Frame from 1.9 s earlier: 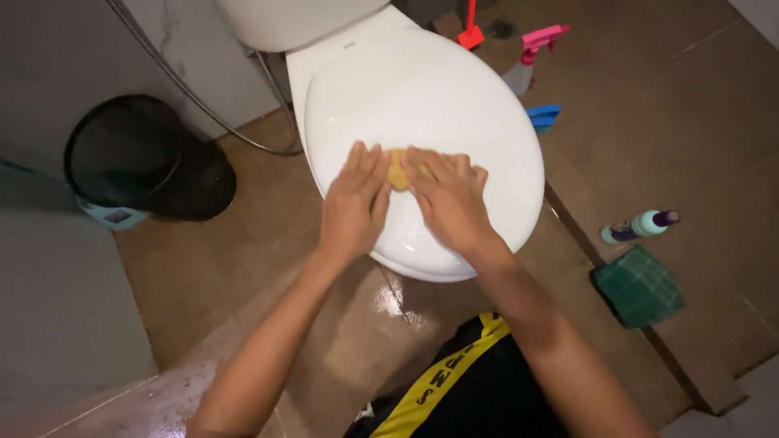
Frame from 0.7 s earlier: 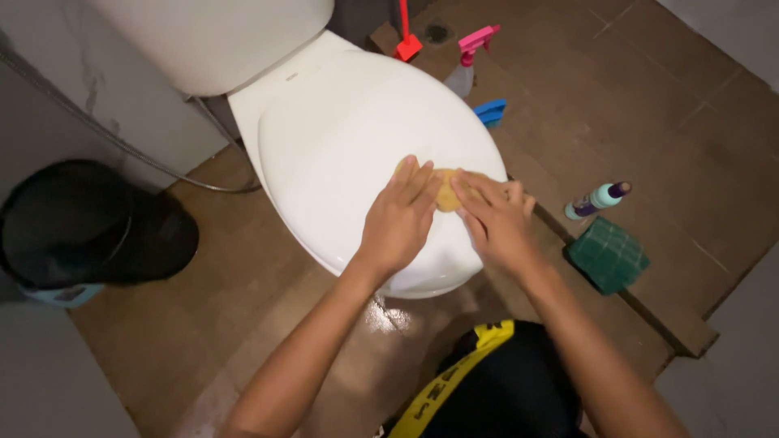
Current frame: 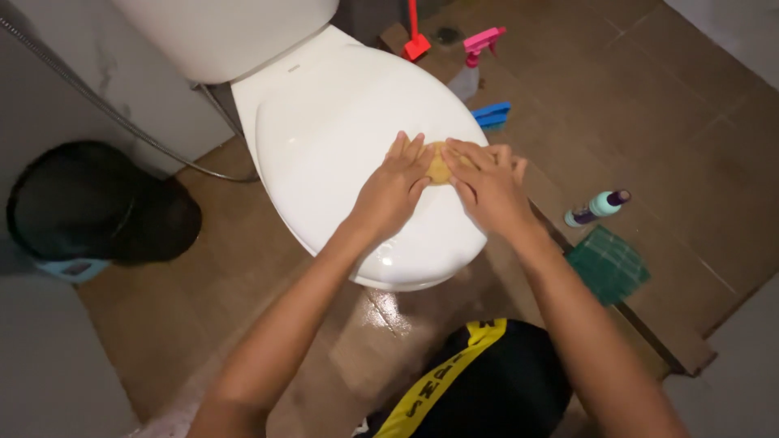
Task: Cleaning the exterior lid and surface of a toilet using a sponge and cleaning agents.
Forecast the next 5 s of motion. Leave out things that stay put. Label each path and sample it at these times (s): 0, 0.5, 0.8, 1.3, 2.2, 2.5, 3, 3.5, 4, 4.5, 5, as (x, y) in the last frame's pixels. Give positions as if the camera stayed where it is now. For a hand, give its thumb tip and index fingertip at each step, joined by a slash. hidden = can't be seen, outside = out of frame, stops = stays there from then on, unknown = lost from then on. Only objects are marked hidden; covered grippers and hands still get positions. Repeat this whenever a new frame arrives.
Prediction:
yellow sponge: (439, 163) (443, 163) (446, 166) (450, 186) (323, 228) (348, 248) (448, 271) (488, 200) (476, 265) (483, 186) (492, 225)
left hand: (424, 179)/(431, 144) (427, 179)/(435, 147) (434, 181)/(439, 149) (435, 199)/(441, 170) (321, 249)/(304, 218) (347, 272)/(329, 248) (443, 297)/(431, 269) (476, 218)/(479, 190) (462, 290)/(473, 263) (472, 204)/(475, 178) (482, 253)/(490, 224)
right hand: (454, 184)/(440, 158) (461, 189)/(449, 160) (462, 191)/(448, 164) (473, 207)/(457, 182) (349, 241)/(320, 225) (375, 255)/(342, 247) (482, 277)/(449, 265) (505, 217)/(492, 192) (497, 283)/(483, 255) (500, 200)/(487, 174) (512, 242)/(502, 212)

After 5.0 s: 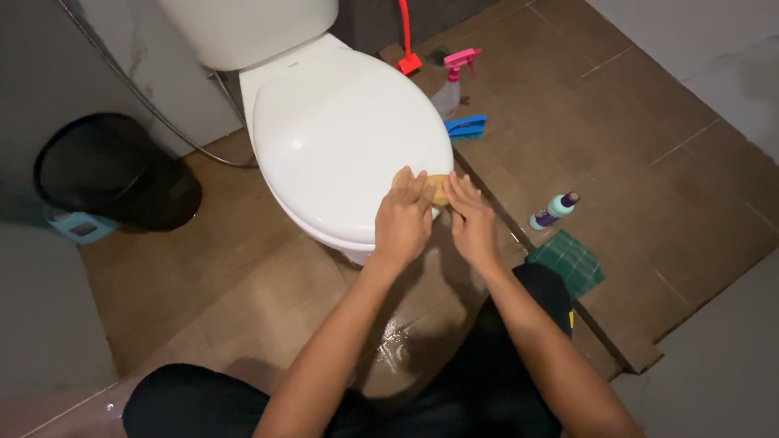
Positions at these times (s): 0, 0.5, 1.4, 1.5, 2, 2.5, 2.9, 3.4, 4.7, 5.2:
yellow sponge: (436, 189) (445, 146) (438, 189) (440, 184) (440, 164) (437, 202) (435, 185) (400, 179) (420, 226) (387, 170)
left hand: (426, 209)/(432, 185) (436, 161)/(440, 141) (427, 203)/(438, 184) (426, 197)/(439, 180) (432, 173)/(438, 162) (424, 223)/(434, 206) (427, 205)/(431, 186) (400, 206)/(394, 182) (405, 251)/(416, 226) (377, 185)/(378, 156)
right hand: (455, 207)/(445, 179) (462, 162)/(451, 138) (443, 202)/(446, 184) (444, 194)/(446, 177) (445, 172)/(446, 157) (445, 222)/(444, 201) (447, 200)/(441, 180) (417, 196)/(403, 176) (438, 238)/(424, 221) (400, 178)/(395, 161)

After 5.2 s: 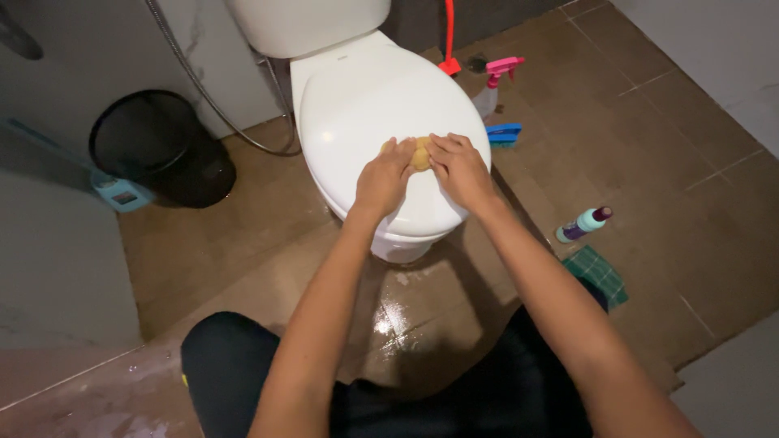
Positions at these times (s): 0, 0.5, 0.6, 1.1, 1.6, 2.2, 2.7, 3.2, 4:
yellow sponge: (420, 153) (407, 209) (404, 208) (371, 143) (381, 186) (409, 203) (361, 140) (366, 170) (391, 213)
left hand: (410, 166)/(413, 139) (395, 226)/(399, 203) (394, 225)/(397, 200) (362, 153)/(362, 128) (374, 206)/(369, 184) (396, 226)/(398, 194) (348, 156)/(350, 128) (357, 187)/(356, 165) (381, 230)/(377, 199)
right hand: (432, 162)/(428, 145) (422, 220)/(411, 201) (420, 217)/(410, 201) (383, 154)/(377, 138) (401, 190)/(382, 174) (427, 207)/(410, 190) (374, 149)/(366, 133) (383, 177)/(372, 160) (408, 220)/(395, 206)

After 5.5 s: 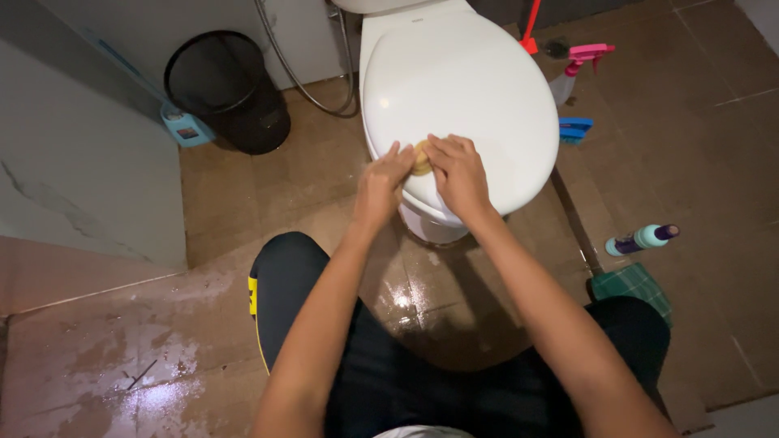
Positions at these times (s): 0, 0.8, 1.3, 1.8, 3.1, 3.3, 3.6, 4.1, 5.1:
yellow sponge: (421, 157) (417, 139) (413, 136) (414, 131) (414, 136) (423, 156) (428, 143) (430, 110) (433, 124)
left hand: (404, 174)/(417, 152) (397, 160)/(410, 132) (390, 156)/(407, 130) (392, 150)/(407, 124) (399, 159)/(405, 122) (408, 178)/(416, 143) (416, 161)/(425, 130) (423, 132)/(426, 104) (438, 137)/(442, 117)
right hand: (433, 162)/(424, 146) (431, 143)/(423, 126) (426, 139)/(418, 125) (426, 137)/(418, 121) (427, 147)/(422, 129) (437, 171)/(433, 147) (438, 167)/(433, 134) (451, 134)/(448, 108) (452, 153)/(444, 136)

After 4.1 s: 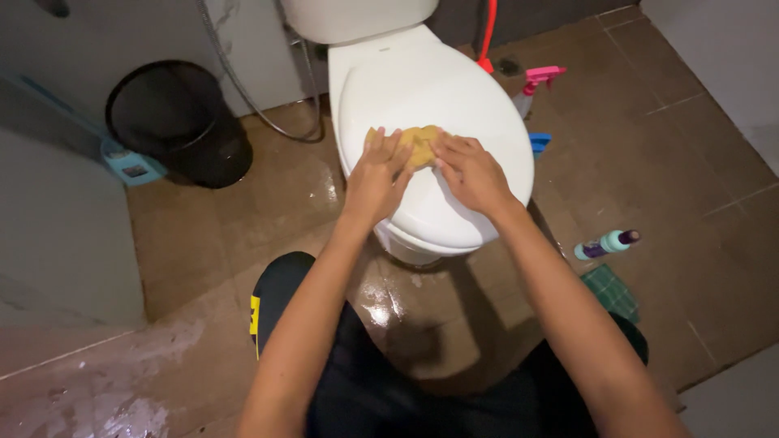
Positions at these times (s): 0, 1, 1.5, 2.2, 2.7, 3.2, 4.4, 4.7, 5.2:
yellow sponge: (416, 146) (420, 159) (414, 149) (430, 194) (426, 149) (447, 208) (414, 107) (388, 139) (383, 93)
left hand: (411, 169)/(412, 141) (425, 171)/(428, 151) (421, 160)/(427, 144) (432, 218)/(437, 190) (417, 162)/(418, 127) (441, 229)/(442, 193) (405, 115)/(414, 92) (381, 155)/(386, 125) (363, 106)/(382, 76)
right hand: (439, 167)/(434, 143) (441, 186)/(431, 170) (440, 168)/(429, 149) (447, 224)/(445, 203) (441, 170)/(433, 140) (459, 233)/(453, 200) (429, 125)/(419, 94) (407, 158)/(395, 127) (399, 107)/(391, 78)

